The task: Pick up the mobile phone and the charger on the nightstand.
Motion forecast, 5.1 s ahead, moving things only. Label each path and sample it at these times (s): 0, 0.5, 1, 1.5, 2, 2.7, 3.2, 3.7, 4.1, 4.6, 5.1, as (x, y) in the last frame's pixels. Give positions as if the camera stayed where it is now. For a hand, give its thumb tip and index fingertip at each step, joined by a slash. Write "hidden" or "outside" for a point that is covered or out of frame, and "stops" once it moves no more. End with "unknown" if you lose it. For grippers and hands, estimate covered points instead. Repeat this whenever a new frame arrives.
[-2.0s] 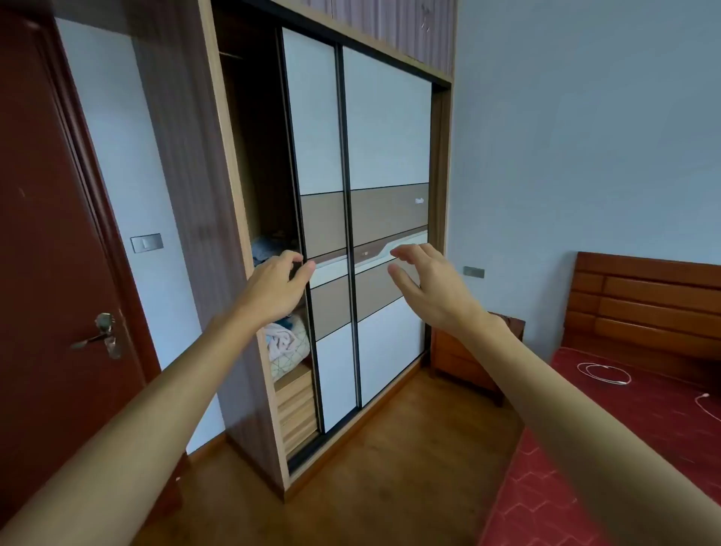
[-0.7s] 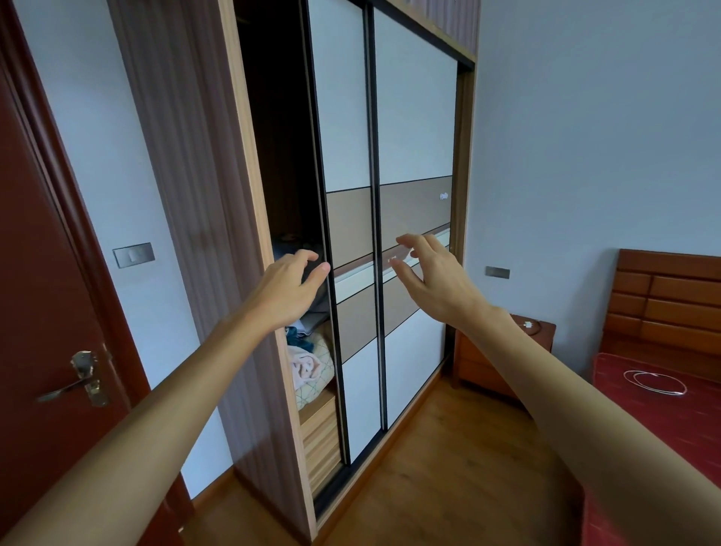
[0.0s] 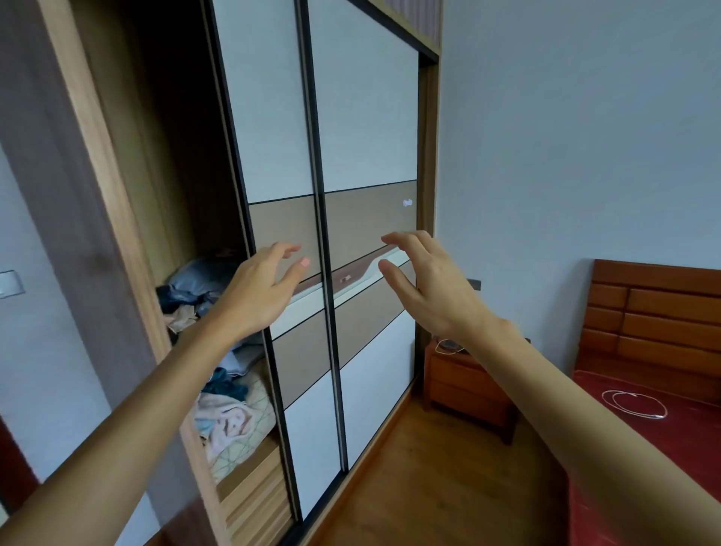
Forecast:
left hand: (303, 258)/(299, 243) (360, 246)/(355, 235) (361, 224)/(360, 219) (385, 219)/(382, 215) (429, 206)/(425, 202) (451, 202)/(448, 199) (456, 198)/(453, 196) (475, 197)/(471, 196) (482, 202)/(478, 200) (480, 214)/(476, 214) (474, 252)/(471, 253)
right hand: (382, 260)/(384, 239) (411, 245)/(410, 232) (413, 222)/(415, 214) (430, 218)/(432, 211) (472, 204)/(473, 198) (479, 203)/(480, 199) (479, 197)/(480, 194) (497, 195)/(497, 192) (502, 202)/(502, 199) (496, 215)/(495, 213) (485, 253)/(484, 254)

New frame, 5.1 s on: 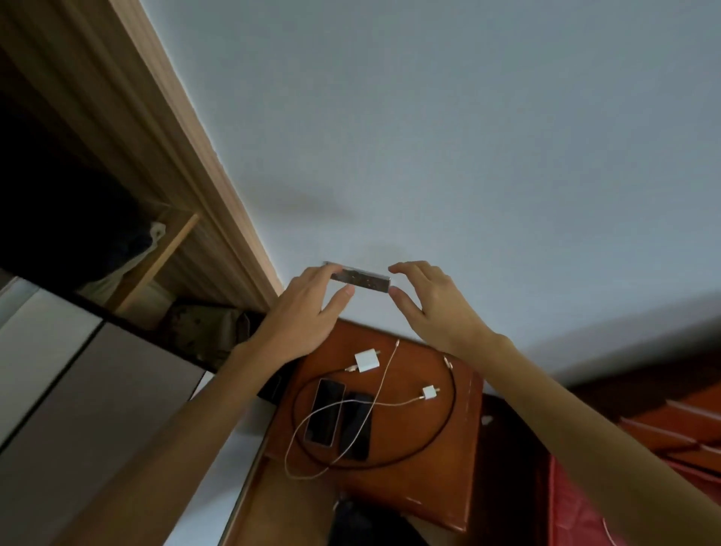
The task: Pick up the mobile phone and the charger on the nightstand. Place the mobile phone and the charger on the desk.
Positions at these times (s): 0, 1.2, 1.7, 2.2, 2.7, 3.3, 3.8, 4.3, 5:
smartphone in gray case: (324, 412) (324, 412) (327, 413) (334, 419) (332, 433) (317, 404) (308, 402) (303, 357) (309, 276)
white charger with black cable: (366, 360) (366, 360) (366, 360) (366, 360) (366, 360) (366, 360) (366, 363) (361, 349) (436, 367)
left hand: (348, 285)/(342, 264) (326, 439)/(314, 422) (320, 421)/(308, 408) (328, 429)/(327, 414) (330, 415)/(330, 410) (324, 380)/(324, 385) (310, 377)/(317, 391) (297, 330)/(320, 334) (306, 241)/(343, 236)
right hand: (395, 288)/(394, 269) (337, 438)/(338, 426) (326, 425)/(336, 418) (326, 422)/(335, 425) (329, 423)/(326, 428) (357, 373)/(365, 355) (362, 371)/(371, 351) (351, 360)/(368, 335) (429, 377)/(421, 350)

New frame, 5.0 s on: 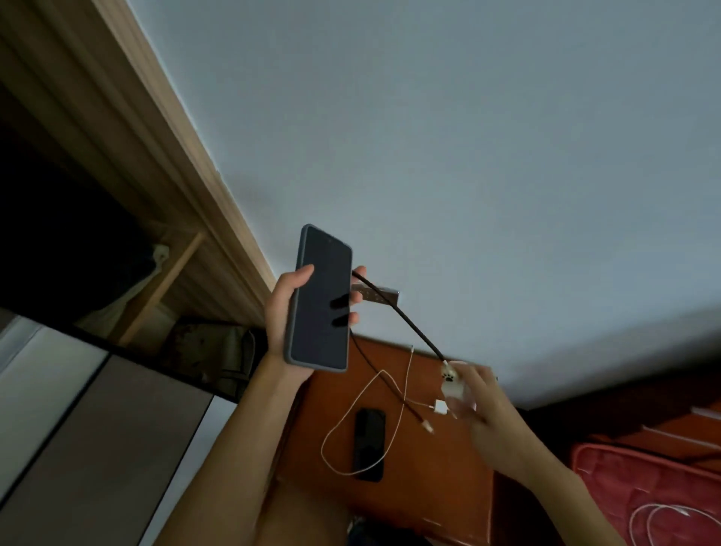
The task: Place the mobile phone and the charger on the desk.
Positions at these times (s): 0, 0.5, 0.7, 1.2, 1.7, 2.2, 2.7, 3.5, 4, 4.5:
smartphone in gray case: (320, 299) (351, 244) (356, 217) (337, 187) (356, 175) (306, 54) (261, 78) (233, 143) (200, 232) outside
white charger with black cable: (455, 388) (490, 403) (465, 394) (429, 303) (443, 281) (432, 304) (419, 289) (339, 328) (355, 345) (313, 498)
left hand: (318, 266)/(354, 257) (374, 187)/(436, 202) (395, 141)/(461, 166) (383, 103)/(443, 120) (385, 111)/(452, 141) outside outside (207, 25)/(267, 70) (170, 132)/(246, 156) unknown
right hand: (448, 399)/(439, 371) (471, 382)/(481, 401) (446, 333)/(446, 347) (425, 227)/(412, 255) (406, 160)/(403, 211) (385, 228)/(385, 242) (378, 187)/(384, 235) (319, 171)/(351, 251) (352, 118)/(372, 222) (149, 304)/(154, 402)

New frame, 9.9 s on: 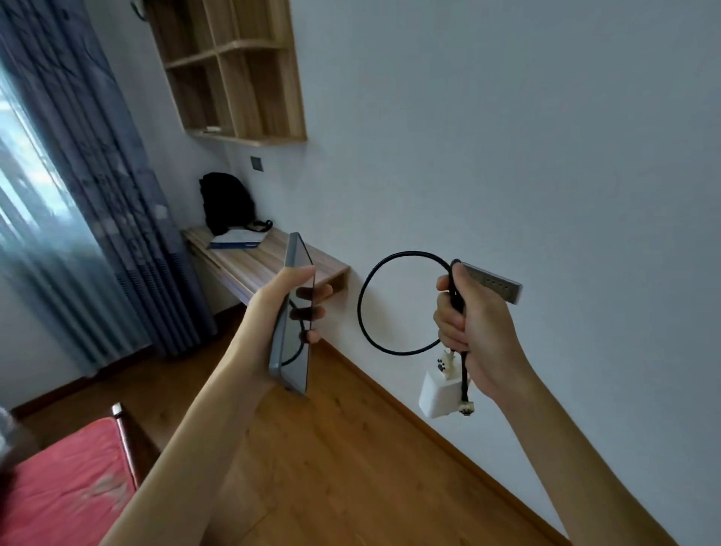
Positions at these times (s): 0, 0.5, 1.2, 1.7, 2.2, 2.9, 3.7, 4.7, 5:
smartphone in gray case: (293, 314) (252, 260) (201, 225) (153, 217) (176, 218) (218, 215) (229, 259) stops
white charger with black cable: (440, 391) (353, 286) (267, 236) (202, 226) (205, 217) (225, 211) (232, 241) (238, 237) (229, 221)
left hand: (316, 274)/(321, 276) (267, 224)/(270, 229) (207, 192)/(212, 202) (150, 185)/(159, 192) (164, 186)/(176, 197) (202, 190)/(211, 198) (221, 240)/(223, 244) (220, 244)/(221, 244) (232, 236)/(233, 244)
right hand: (454, 266)/(438, 292) (357, 219)/(346, 234) (270, 188)/(260, 198) (208, 183)/(199, 192) (213, 183)/(204, 189) (225, 191)/(231, 195) (233, 233)/(235, 232) (244, 232)/(244, 226) (236, 214)/(239, 208)

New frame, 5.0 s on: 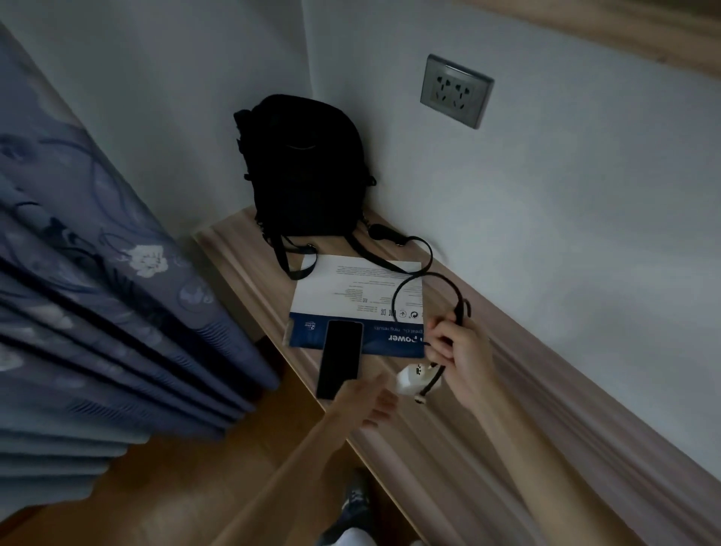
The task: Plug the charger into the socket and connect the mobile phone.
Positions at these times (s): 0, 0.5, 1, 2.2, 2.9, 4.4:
white charger with black cable: (416, 378) (408, 336) (374, 315) (397, 131) (424, 101) (426, 101)
left hand: (390, 374)/(397, 402) (391, 322)/(407, 327) (389, 291)/(389, 308) (390, 133)/(393, 133) (419, 101)/(415, 105) (421, 92)/(419, 99)
right hand: (426, 335)/(446, 328) (461, 340)/(466, 343) (458, 302)/(476, 289) (381, 157)/(405, 136) (414, 129)/(439, 110) (425, 131)/(433, 120)

